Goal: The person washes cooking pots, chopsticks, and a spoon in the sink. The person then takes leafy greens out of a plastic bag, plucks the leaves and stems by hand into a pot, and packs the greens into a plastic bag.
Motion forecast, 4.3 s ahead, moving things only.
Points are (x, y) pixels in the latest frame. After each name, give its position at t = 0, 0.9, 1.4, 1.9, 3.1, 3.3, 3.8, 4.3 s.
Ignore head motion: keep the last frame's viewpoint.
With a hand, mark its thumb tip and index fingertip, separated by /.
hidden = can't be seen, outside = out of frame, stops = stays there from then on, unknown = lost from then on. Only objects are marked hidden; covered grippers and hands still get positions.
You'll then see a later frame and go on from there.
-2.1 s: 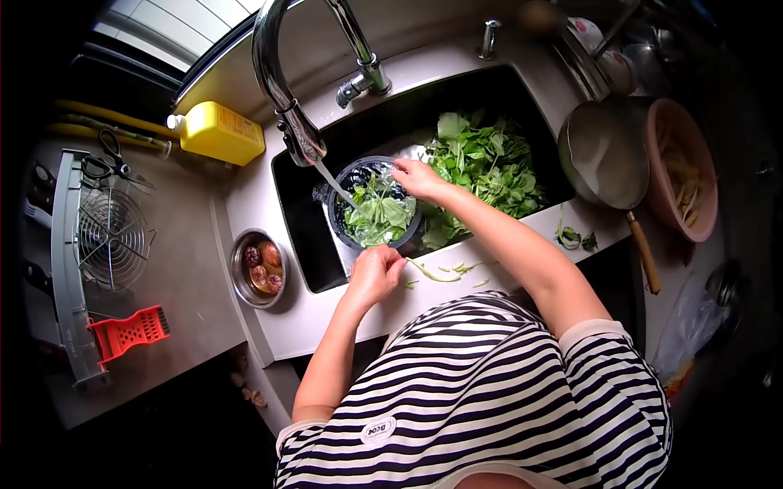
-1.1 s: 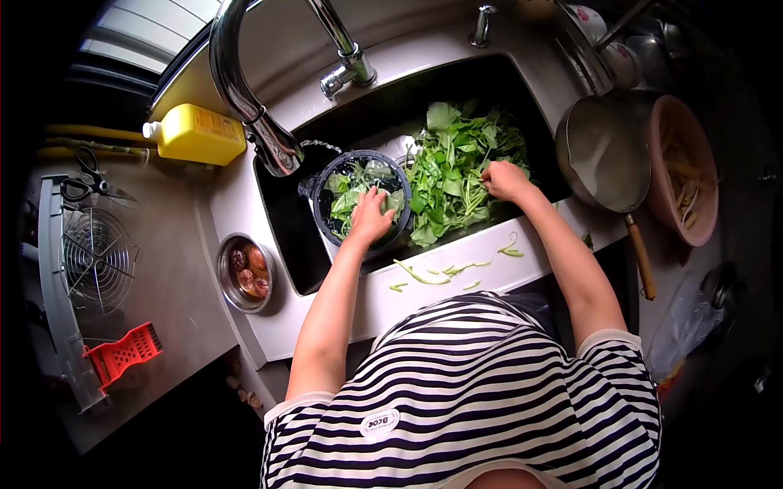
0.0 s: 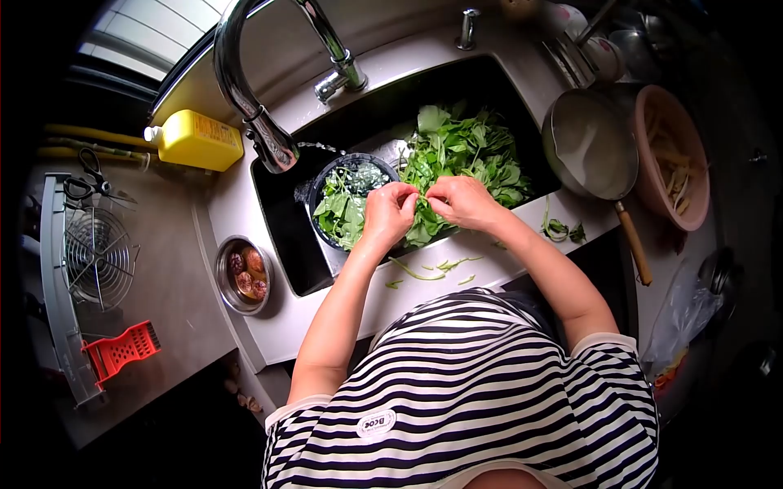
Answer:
small leafy green sprig: (422, 203) (399, 162) hidden hidden hidden hidden hidden hidden
leafy green sprig: hidden hidden hidden (465, 174) (426, 171) (429, 169) (489, 132) hidden
left hand: (415, 193)/(414, 192) (375, 164)/(360, 147) (367, 125)/(331, 103) (380, 222)/(367, 203) (420, 160)/(422, 154) (422, 159)/(420, 156) (416, 216)/(412, 213) (395, 299)/(389, 288)
right hand: (433, 201)/(432, 197) (407, 170)/(406, 164) (450, 165)/(450, 161) (464, 172)/(468, 177) (440, 171)/(437, 173) (438, 170)/(440, 169) (498, 96)/(492, 96) (434, 156)/(442, 159)

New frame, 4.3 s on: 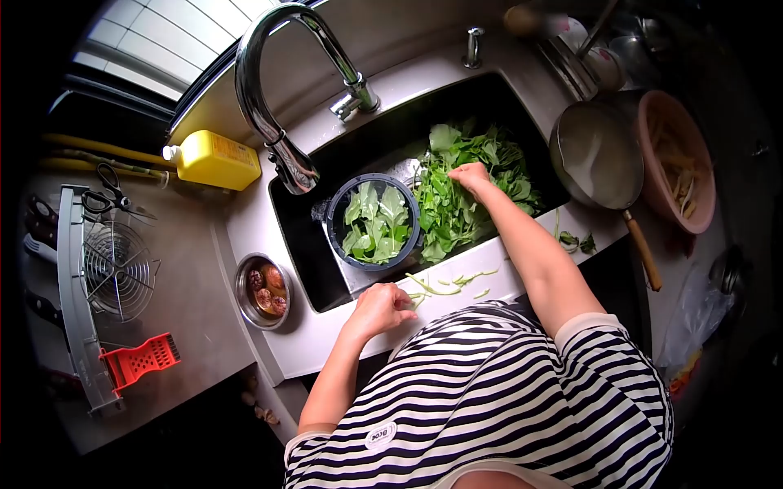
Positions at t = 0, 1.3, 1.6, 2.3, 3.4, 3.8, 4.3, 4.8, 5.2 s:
broad green leaf with stalk: (450, 177) (433, 181) (471, 162) hidden hidden hidden hidden hidden hidden
large branching leafy stem: hidden hidden hidden (472, 219) (470, 210) (455, 203) (415, 178) (445, 198) (447, 207)
left hand: (413, 314)/(406, 303) (435, 206)/(434, 203) (409, 269)/(409, 265) (417, 271)/(411, 260) (425, 228)/(422, 216) (432, 206)/(433, 200) (404, 200)/(408, 201) (419, 199)/(421, 197) (435, 201)/(436, 196)
right hand: (447, 174)/(454, 176) (428, 142)/(427, 152) (469, 132)/(468, 142) (481, 211)/(481, 212) (473, 209)/(473, 203) (451, 196)/(453, 192) (422, 210)/(427, 207) (454, 157)/(455, 166) (446, 175)/(445, 182)

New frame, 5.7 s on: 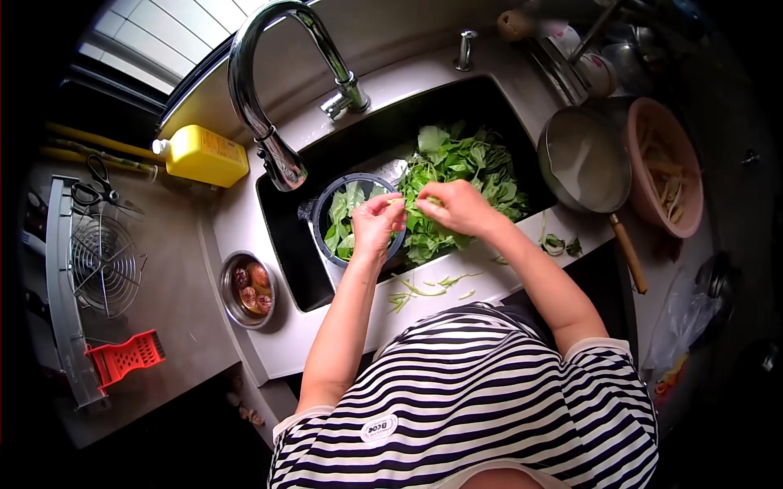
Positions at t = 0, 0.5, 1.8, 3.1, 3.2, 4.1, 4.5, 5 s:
large branching leafy stem: (421, 213) (424, 230) (426, 219) (417, 228) (424, 198) (403, 213) (373, 210) (346, 236)
left hand: (401, 200)/(401, 198) (408, 193)/(405, 199) (402, 309)/(400, 297) (404, 219)/(400, 219) (404, 218)/(399, 219) (374, 196)/(376, 201) (292, 220)/(298, 223) (321, 226)/(323, 229)
right hand: (421, 204)/(424, 200) (414, 181)/(417, 190) (442, 220)/(445, 220) (412, 193)/(415, 192) (428, 161)/(427, 167) (412, 171)/(411, 178) (381, 174)/(382, 176) (340, 215)/(335, 205)

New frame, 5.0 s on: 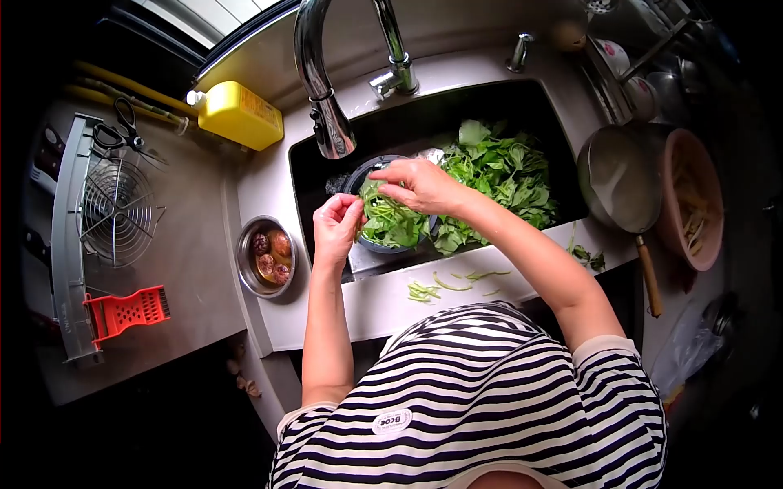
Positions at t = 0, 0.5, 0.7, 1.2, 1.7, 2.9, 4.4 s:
large branching leafy stem: (385, 214) (408, 214) (406, 210) (418, 231) (426, 196) hidden hidden
thin leafy green stem: hidden hidden hidden hidden hidden (497, 198) (455, 197)
left hand: (361, 200)/(362, 204) (401, 177)/(395, 186) (394, 177)/(390, 184) (399, 188)/(395, 194) (399, 247)/(394, 250) (399, 235)/(393, 227) (450, 190)/(448, 187)
right hand: (383, 192)/(378, 181) (405, 167)/(401, 177) (405, 173)/(401, 182) (411, 203)/(411, 212) (431, 153)/(429, 161) (502, 200)/(502, 192) (467, 192)/(467, 182)

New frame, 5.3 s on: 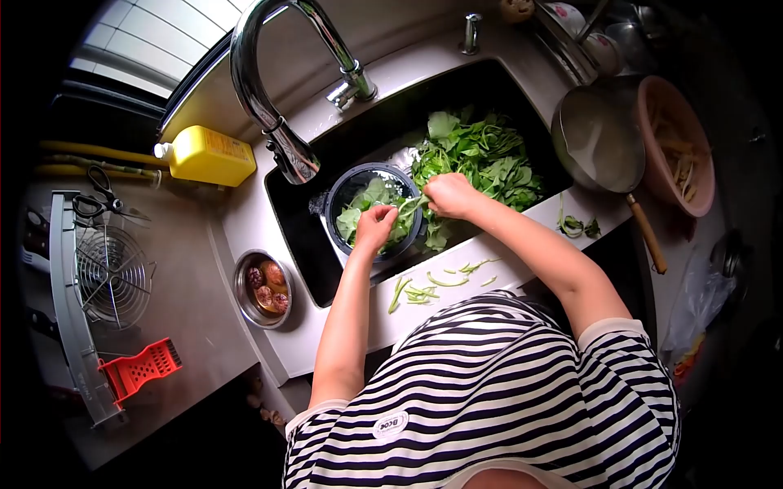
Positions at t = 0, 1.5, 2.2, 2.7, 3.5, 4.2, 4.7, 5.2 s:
long-stalked green leaf: hidden hidden (471, 168) (413, 187) (413, 196) (372, 199) hidden hidden
left hand: (396, 208)/(395, 212) (409, 179)/(414, 183) (458, 284)/(453, 279) (413, 205)/(400, 193) (413, 200)/(411, 196) (386, 317)/(382, 301) (391, 178)/(383, 165) (398, 157)/(395, 154)
right hand: (433, 203)/(436, 198) (424, 186)/(424, 184) (469, 121)/(472, 125) (445, 173)/(445, 170) (426, 189)/(424, 190) (370, 175)/(365, 176) (466, 181)/(465, 174) (487, 192)/(489, 188)

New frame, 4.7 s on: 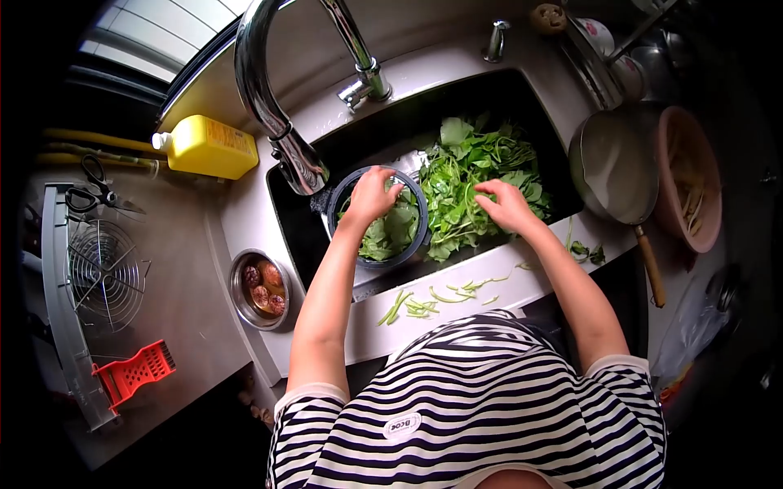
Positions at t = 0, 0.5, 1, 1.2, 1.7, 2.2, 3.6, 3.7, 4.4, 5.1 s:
pale leafy green sprig: hidden hidden (417, 129) (436, 162) (428, 235) (427, 247) (422, 256) (413, 228) (377, 211) hidden
left hand: (399, 186)/(392, 171) (407, 160)/(403, 157) (423, 149)/(425, 152) (436, 183)/(438, 190) (418, 245)/(425, 218) (422, 252)/(422, 248) (410, 240)/(412, 239) (416, 241)/(416, 241) (376, 285)/(365, 274) (400, 230)/(388, 215)
right hand: (478, 198)/(477, 189) (498, 210)/(500, 206) (501, 206)/(506, 212) (499, 213)/(502, 209) (446, 246)/(445, 240) (437, 259)/(436, 251) (420, 235)/(423, 238) (411, 201)/(406, 205) (444, 200)/(444, 190) (500, 201)/(501, 178)

